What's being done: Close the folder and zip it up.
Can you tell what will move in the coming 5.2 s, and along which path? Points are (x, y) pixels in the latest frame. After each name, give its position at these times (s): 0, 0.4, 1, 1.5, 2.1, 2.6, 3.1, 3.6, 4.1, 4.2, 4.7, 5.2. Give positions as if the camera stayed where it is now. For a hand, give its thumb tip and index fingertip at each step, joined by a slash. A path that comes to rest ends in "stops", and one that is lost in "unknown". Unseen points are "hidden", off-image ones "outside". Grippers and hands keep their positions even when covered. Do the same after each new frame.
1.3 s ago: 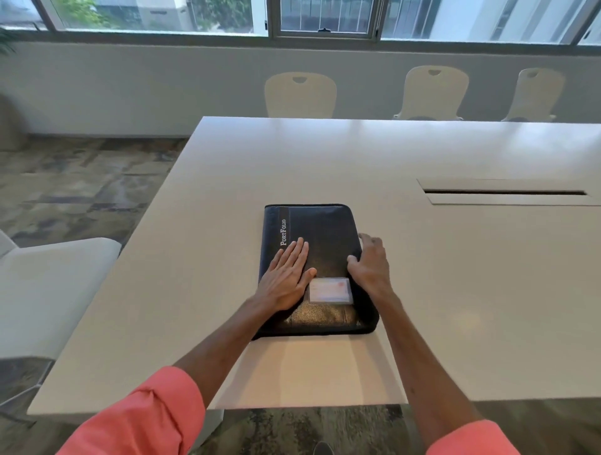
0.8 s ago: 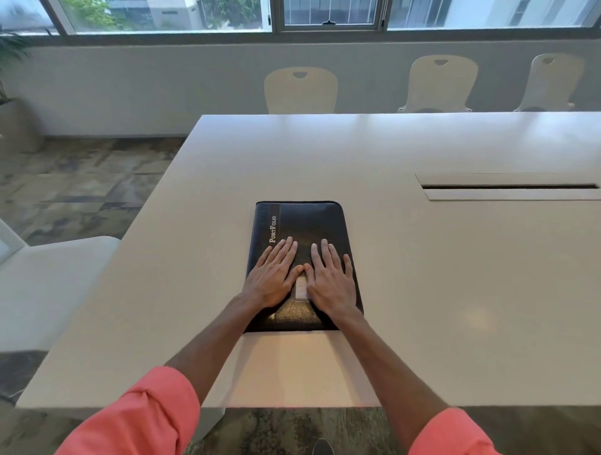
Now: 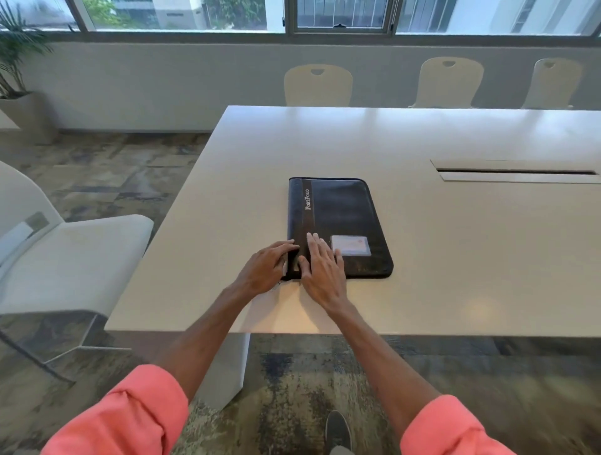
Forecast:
left hand: (284, 255)/(296, 245) (269, 282)/(283, 267) (277, 276)/(290, 264) (274, 275)/(289, 262) (274, 277)/(288, 262) (350, 277)/(351, 247) (368, 272)/(372, 244) (365, 278)/(372, 252) (370, 274)/(373, 253) (369, 250)/(367, 244) (327, 198)/(307, 185) (325, 200)/(305, 188)
right hand: (304, 255)/(313, 231) (276, 283)/(287, 288) (287, 279)/(291, 278) (318, 278)/(322, 281) (385, 276)/(390, 280) (389, 275)/(393, 276) (393, 277)/(395, 277) (397, 252)/(401, 253) (389, 219)/(392, 222) (387, 215)/(390, 217) (386, 220)/(391, 221) (382, 194)/(385, 195)

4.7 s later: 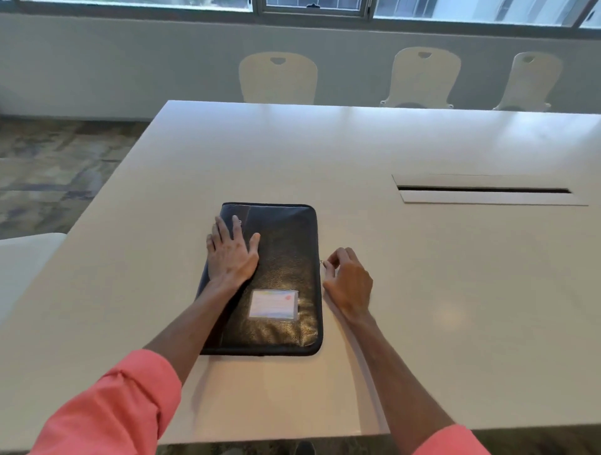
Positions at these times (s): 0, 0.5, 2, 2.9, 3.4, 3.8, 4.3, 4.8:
black zippered portfolio folder: (266, 275) (263, 274) (261, 272) (258, 270) (257, 270) (257, 273) (250, 270) (250, 270)
left hand: (255, 235)/(233, 216) (254, 236)/(232, 218) (250, 232)/(220, 213) (244, 232)/(220, 210) (245, 232)/(220, 211) (246, 233)/(221, 211) (243, 231)/(231, 209) (238, 226)/(226, 205)
right hand: (327, 262)/(332, 264) (325, 226)/(329, 227) (300, 202)/(303, 201) (236, 195)/(240, 195) (226, 195)/(228, 194) (233, 195)/(229, 184) (268, 234)/(280, 213) (261, 228)/(273, 209)

